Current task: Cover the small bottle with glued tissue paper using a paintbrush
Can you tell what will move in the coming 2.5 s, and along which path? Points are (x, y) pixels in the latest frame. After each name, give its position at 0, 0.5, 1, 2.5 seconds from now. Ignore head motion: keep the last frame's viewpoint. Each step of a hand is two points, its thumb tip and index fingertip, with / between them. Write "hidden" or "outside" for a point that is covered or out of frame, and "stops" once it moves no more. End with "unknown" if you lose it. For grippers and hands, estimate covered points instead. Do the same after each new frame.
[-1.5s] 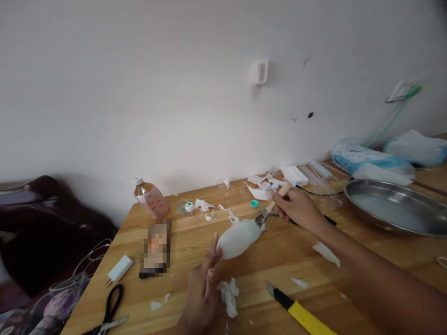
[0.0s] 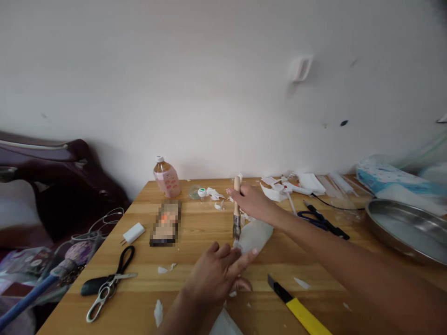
wooden-handled paintbrush: (237, 210) (257, 203) (247, 206) (280, 216)
left hand: (251, 292)/(255, 250) (251, 292)/(256, 252) (251, 285)/(260, 250) (249, 284)/(264, 256)
right hand: (228, 190)/(241, 203) (249, 193)/(257, 202) (241, 190)/(254, 204) (283, 215)/(275, 215)

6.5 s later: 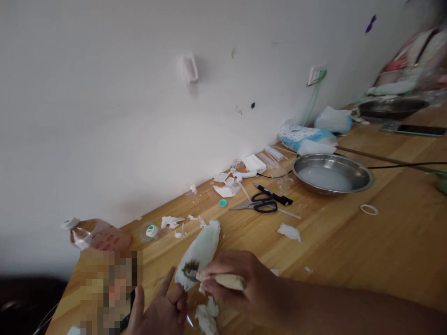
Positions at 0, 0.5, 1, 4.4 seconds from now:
small bottle covered in tissue paper: hidden hidden (196, 255) (186, 255)
wooden-handled paintbrush: (213, 277) (230, 223) (219, 258) (248, 251)
right hand: (209, 284)/(202, 281) (226, 223)/(227, 232) (219, 253)/(218, 260) (224, 232)/(210, 231)

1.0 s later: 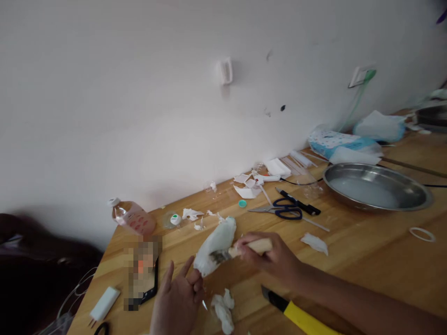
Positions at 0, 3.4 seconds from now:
wooden-handled paintbrush: (241, 250) (271, 249)
left hand: (180, 264)/(188, 254) (175, 267)/(175, 255)
right hand: (241, 246)/(239, 253) (252, 225)/(238, 222)

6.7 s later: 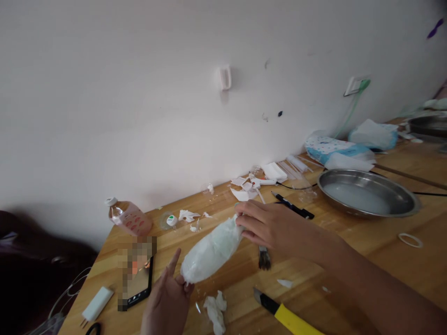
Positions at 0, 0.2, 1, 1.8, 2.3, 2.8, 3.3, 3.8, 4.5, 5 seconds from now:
small bottle covered in tissue paper: (212, 251) (212, 251) (212, 251) (212, 250) (169, 235) (157, 233) (164, 234) (188, 237) (179, 233) (206, 241)
left hand: (184, 282)/(193, 255) (184, 281)/(195, 255) (183, 284)/(194, 257) (188, 282)/(193, 258) (135, 272)/(139, 267) (117, 280)/(128, 265) (127, 276)/(133, 269) (146, 270)/(153, 260) (145, 267)/(152, 262) (167, 268)/(176, 251)
right hand: (246, 231)/(242, 226) (245, 231)/(241, 226) (247, 235)/(243, 230) (249, 236)/(242, 227) (251, 250)/(243, 237) (214, 233)/(210, 224) (227, 244)/(231, 248) (243, 207)/(241, 206) (245, 215)/(248, 219) (241, 222)/(229, 214)

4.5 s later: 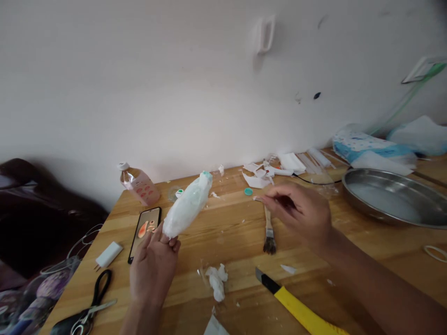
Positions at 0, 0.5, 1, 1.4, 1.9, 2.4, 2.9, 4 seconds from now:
small bottle covered in tissue paper: (188, 205) (213, 217) (217, 220) (219, 222) (218, 223) (217, 223) (219, 222) hidden
left hand: (153, 231)/(160, 227) (173, 235)/(183, 221) (176, 235)/(186, 221) (185, 243)/(192, 227) (187, 247)/(195, 235) (189, 248)/(199, 231) (192, 249)/(199, 229) unknown
right hand: (266, 196)/(269, 201) (260, 203)/(251, 192) (257, 205)/(247, 197) (257, 205)/(252, 204) (257, 204)/(253, 205) (258, 202)/(254, 205) (264, 200)/(259, 203) (264, 203)/(258, 205)

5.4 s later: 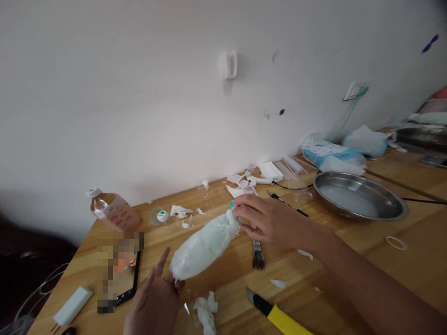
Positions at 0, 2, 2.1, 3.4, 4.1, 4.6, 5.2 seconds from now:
small bottle covered in tissue paper: (205, 246) hidden (203, 243) (201, 242) (201, 242) (202, 241) (202, 236)
right hand: (246, 222)/(238, 218) (238, 215)/(235, 217) (237, 216)/(232, 218) (235, 218)/(231, 220) (237, 220)/(233, 221) (245, 218)/(239, 219) (244, 241)/(238, 246)

